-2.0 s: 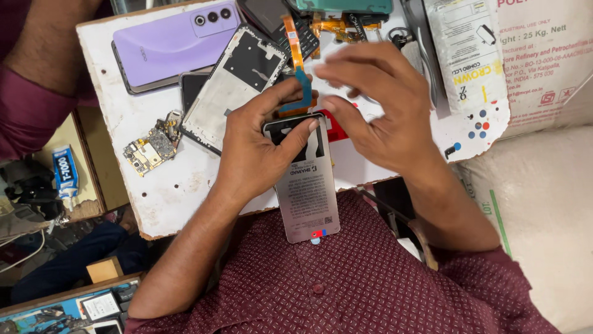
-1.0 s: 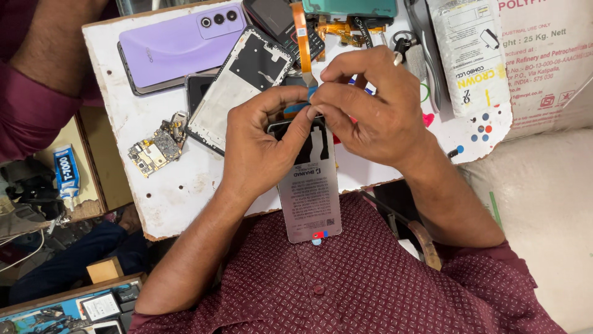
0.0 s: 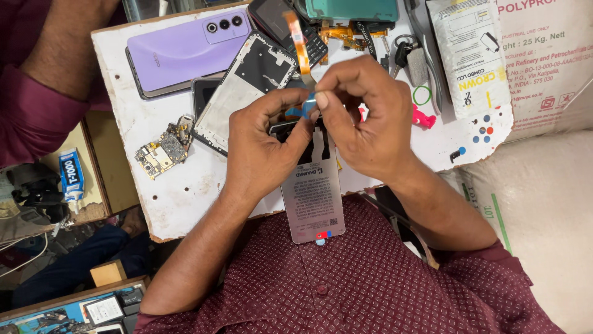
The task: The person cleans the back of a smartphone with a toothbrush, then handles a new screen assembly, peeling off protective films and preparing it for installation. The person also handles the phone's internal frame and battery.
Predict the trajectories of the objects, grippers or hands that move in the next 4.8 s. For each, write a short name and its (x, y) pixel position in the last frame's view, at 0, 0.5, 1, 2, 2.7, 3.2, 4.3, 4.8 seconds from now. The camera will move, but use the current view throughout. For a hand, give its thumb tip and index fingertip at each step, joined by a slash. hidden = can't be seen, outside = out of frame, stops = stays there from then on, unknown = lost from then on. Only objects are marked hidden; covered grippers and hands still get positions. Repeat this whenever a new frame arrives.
replacement screen assembly with orange flex cable: (310, 181) (308, 182) (309, 181) (313, 189) (315, 192) (316, 193) (313, 194) (314, 187)
blue L-shaped protective film: (305, 110) (370, 44) (357, 54) (333, 73) stops
left hand: (310, 116)/(310, 98) (315, 126)/(310, 100) (316, 135)/(309, 107) (321, 162)/(308, 116) (315, 171)/(315, 136) (318, 154)/(319, 146) (314, 161)/(314, 148) (310, 151)/(309, 139)
right hand: (320, 90)/(328, 87) (380, 26)/(390, 31) (323, 94)/(318, 75) (329, 173)/(342, 173) (332, 181)/(348, 183) (337, 181)/(350, 188) (332, 187)/(340, 189) (329, 187)/(336, 188)

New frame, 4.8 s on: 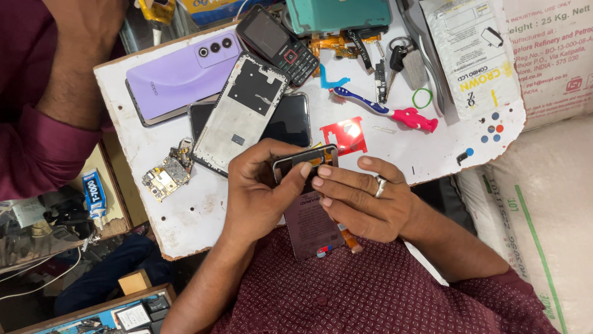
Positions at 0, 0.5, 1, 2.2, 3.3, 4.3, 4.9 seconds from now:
replacement screen assembly with orange flex cable: (311, 204) (310, 198) (307, 196) (328, 187) (318, 179) (322, 200) (322, 200)
phone internal frame with circuit board: (239, 114) (239, 114) (239, 114) (233, 111) (233, 110) (251, 103) (274, 125)
left hand: (306, 168)/(305, 156) (301, 158)/(301, 149) (293, 153)/(293, 144) (229, 176)/(200, 145) (235, 157)/(194, 103) (285, 169)/(223, 102) (289, 201)/(280, 117)
right hand: (327, 203)/(333, 204) (326, 231)/(329, 204) (330, 215)/(331, 215) (362, 208)/(346, 151) (353, 199)/(330, 144) (273, 154)/(268, 131) (289, 118)/(279, 113)

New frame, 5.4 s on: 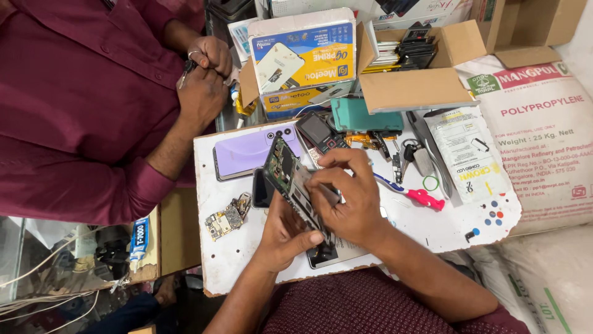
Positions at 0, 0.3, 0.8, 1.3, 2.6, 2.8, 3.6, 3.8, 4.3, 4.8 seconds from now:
replacement screen assembly with orange flex cable: (339, 250) (339, 250) (339, 250) (339, 250) (370, 249) (377, 226) (390, 180) (352, 192) (333, 197) (308, 188)
phone internal frame with circuit board: (296, 188) (296, 178) (304, 194) (275, 185) (258, 197) (273, 201) (270, 184) (271, 183) (286, 192) (282, 182)
left hand: (320, 234)/(300, 170) (329, 213)/(278, 167) (274, 198)/(316, 167) (234, 190)/(290, 164) (262, 210)/(283, 170) (264, 208)/(298, 171) (255, 219)/(276, 156) (262, 224)/(271, 153) (283, 236)/(291, 165) (298, 223)/(292, 167)
right hand: (312, 181)/(312, 174) (316, 211)/(321, 187) (322, 194)/(311, 186) (336, 195)/(346, 152) (408, 269)/(389, 214) (418, 246)/(400, 188) (384, 202)/(392, 135) (336, 212)/(350, 148) (314, 219)/(330, 155) (286, 207)/(301, 145)

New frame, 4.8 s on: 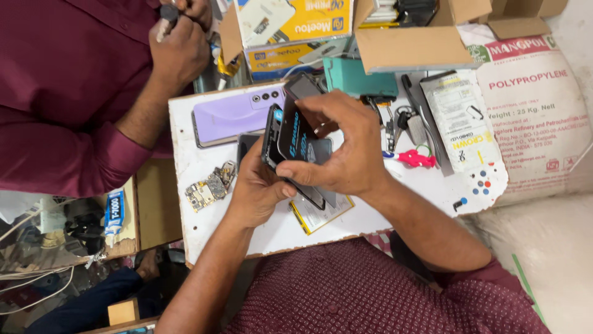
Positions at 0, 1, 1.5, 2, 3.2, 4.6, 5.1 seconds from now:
replacement screen assembly with orange flex cable: (304, 153) (299, 162) (288, 171) (268, 159) (282, 144) (324, 116) (311, 137)
phone internal frame with circuit board: (274, 148) (288, 168) (285, 174) (265, 162) (272, 158) (287, 160) (261, 143)
left hand: (293, 191)/(285, 132) (296, 186)/(291, 138) (257, 179)/(293, 139) (223, 161)/(276, 122) (270, 164)/(276, 131) (285, 192)/(293, 130) (248, 164)/(256, 120)
right hand: (282, 172)/(298, 105) (279, 187)/(290, 117) (274, 172)/(289, 111) (312, 225)/(298, 174) (328, 200)/(320, 153) (365, 183)/(350, 144) (339, 203)/(335, 159)

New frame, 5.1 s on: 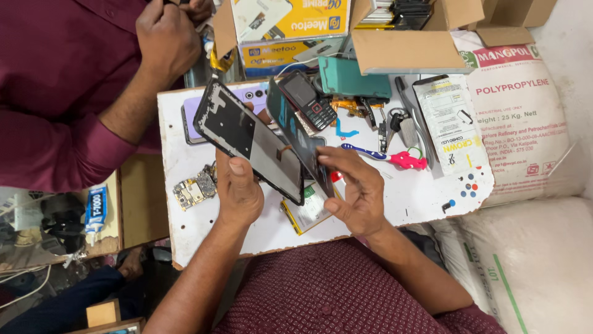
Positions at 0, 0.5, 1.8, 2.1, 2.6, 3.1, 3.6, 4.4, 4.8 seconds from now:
replacement screen assembly with orange flex cable: (300, 137) (303, 147) (280, 145) (279, 150) (279, 156) (267, 168) (255, 153) (246, 152) (242, 153)
phone internal frame with circuit board: (249, 142) (249, 142) (274, 151) (276, 153) (277, 158) (264, 170) (255, 155) (245, 154) (240, 155)
left hand: (236, 162)/(244, 119) (241, 165)/(244, 116) (269, 165)/(262, 111) (268, 170)/(268, 116) (266, 184)/(276, 124) (237, 188)/(267, 125) (194, 137)/(267, 111) (192, 140)/(259, 117) (191, 150)/(247, 114)
right hand: (328, 203)/(324, 159) (328, 208)/(329, 165) (309, 206)/(307, 161) (306, 211)/(307, 165) (306, 217)/(307, 172) (295, 226)/(299, 180) (298, 187)/(285, 158) (298, 182)/(276, 162) (277, 212)/(272, 190)

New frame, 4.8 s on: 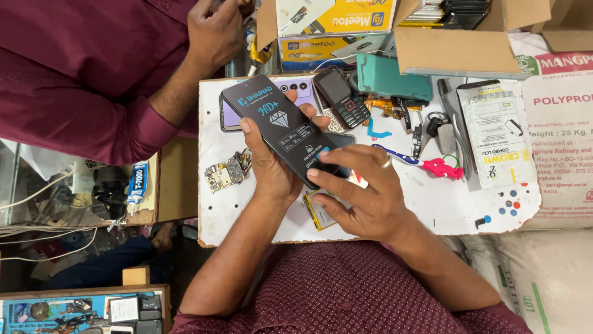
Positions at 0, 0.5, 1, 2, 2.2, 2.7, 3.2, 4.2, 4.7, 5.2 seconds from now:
replacement screen assembly with orange flex cable: (285, 133) (281, 149) (317, 192) (306, 201) (301, 200) (316, 153) (293, 131) (322, 117) (314, 145) (315, 144)
phone internal frame with circuit board: (284, 135) (279, 151) (314, 193) (306, 201) (301, 200) (316, 154) (291, 133) (322, 116) (314, 143) (315, 142)
left hand: (239, 125)/(293, 95) (238, 158)/(303, 106) (286, 201)/(342, 159) (255, 185)/(334, 196) (250, 177)/(330, 195) (273, 118)/(341, 128) (249, 112)/(306, 101) (275, 126)/(297, 115) (289, 163)/(337, 112) (296, 170)/(327, 116)
right hand: (314, 195)/(312, 171) (304, 219)/(302, 206) (334, 159)/(337, 119) (338, 165)/(335, 155) (334, 160)/(334, 153) (339, 106)/(336, 89) (311, 192)/(313, 174) (387, 157)/(376, 148) (374, 167)/(361, 164) (353, 186)/(367, 153)

